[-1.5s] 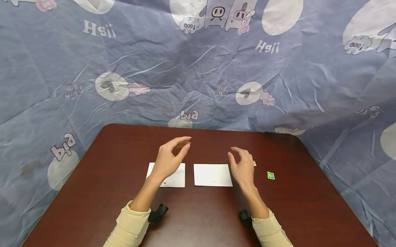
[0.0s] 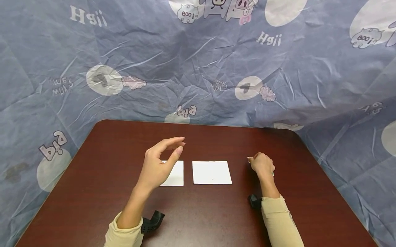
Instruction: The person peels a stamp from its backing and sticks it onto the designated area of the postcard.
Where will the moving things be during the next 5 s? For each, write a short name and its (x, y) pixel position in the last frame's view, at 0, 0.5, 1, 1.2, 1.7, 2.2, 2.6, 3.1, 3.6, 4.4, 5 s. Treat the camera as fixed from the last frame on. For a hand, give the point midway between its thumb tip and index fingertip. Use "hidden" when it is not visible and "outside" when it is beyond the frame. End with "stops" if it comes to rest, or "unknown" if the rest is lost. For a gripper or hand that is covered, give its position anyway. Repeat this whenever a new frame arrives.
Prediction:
yellow stamp with white back: hidden (249, 161) (246, 155) (240, 152) (218, 155) (198, 159) (191, 153) (192, 154) (192, 155) stops
left hand: (187, 144) (190, 145) (194, 148) (196, 149) (202, 153) (201, 158) (195, 153) (195, 154) (196, 154) (198, 151) (201, 153)
right hand: (256, 160) (257, 160) (253, 153) (247, 150) (223, 153) (202, 155) (198, 153) (195, 155) (195, 156) stops

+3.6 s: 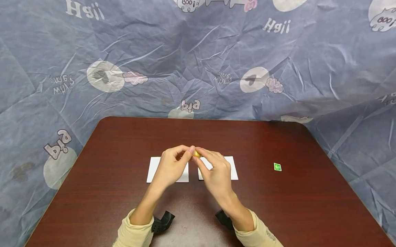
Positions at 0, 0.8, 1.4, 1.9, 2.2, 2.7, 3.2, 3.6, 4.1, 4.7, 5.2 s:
right hand: (199, 154) (201, 155) (201, 156) (205, 156) (207, 153) stops

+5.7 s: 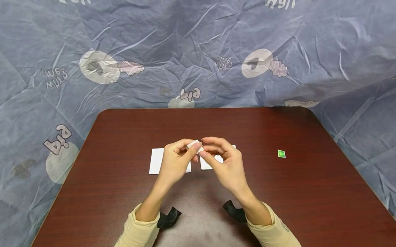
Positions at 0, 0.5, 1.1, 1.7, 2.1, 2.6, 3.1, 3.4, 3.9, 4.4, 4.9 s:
yellow stamp with white back: (196, 146) (196, 146) (198, 147) (198, 147) (198, 146) (200, 145) (205, 147) (205, 146) (206, 146) stops

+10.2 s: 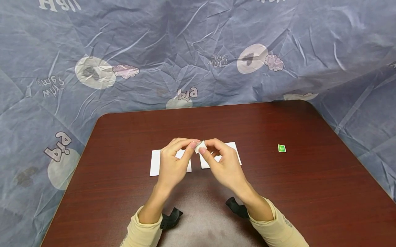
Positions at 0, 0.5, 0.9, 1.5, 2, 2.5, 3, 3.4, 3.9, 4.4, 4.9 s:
small white backing paper: hidden hidden (197, 143) (196, 142) (196, 142) (194, 142) (195, 142) (194, 141) (191, 140) (185, 138) (168, 131)
left hand: (202, 143) (201, 142) (200, 142) (197, 141) (196, 140) (195, 139) (196, 139) (195, 139) (192, 137) (186, 135) (169, 128)

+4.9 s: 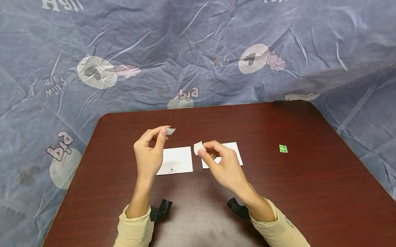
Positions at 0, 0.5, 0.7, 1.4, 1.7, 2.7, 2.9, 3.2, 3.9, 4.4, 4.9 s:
small white backing paper: (170, 131) (147, 127) (142, 126) (123, 127) (120, 133) (121, 150) (119, 150) (124, 150) stops
left hand: (171, 128) (149, 124) (144, 123) (125, 126) (124, 132) (123, 148) (121, 148) (119, 147) (160, 130) (201, 149) (205, 146)

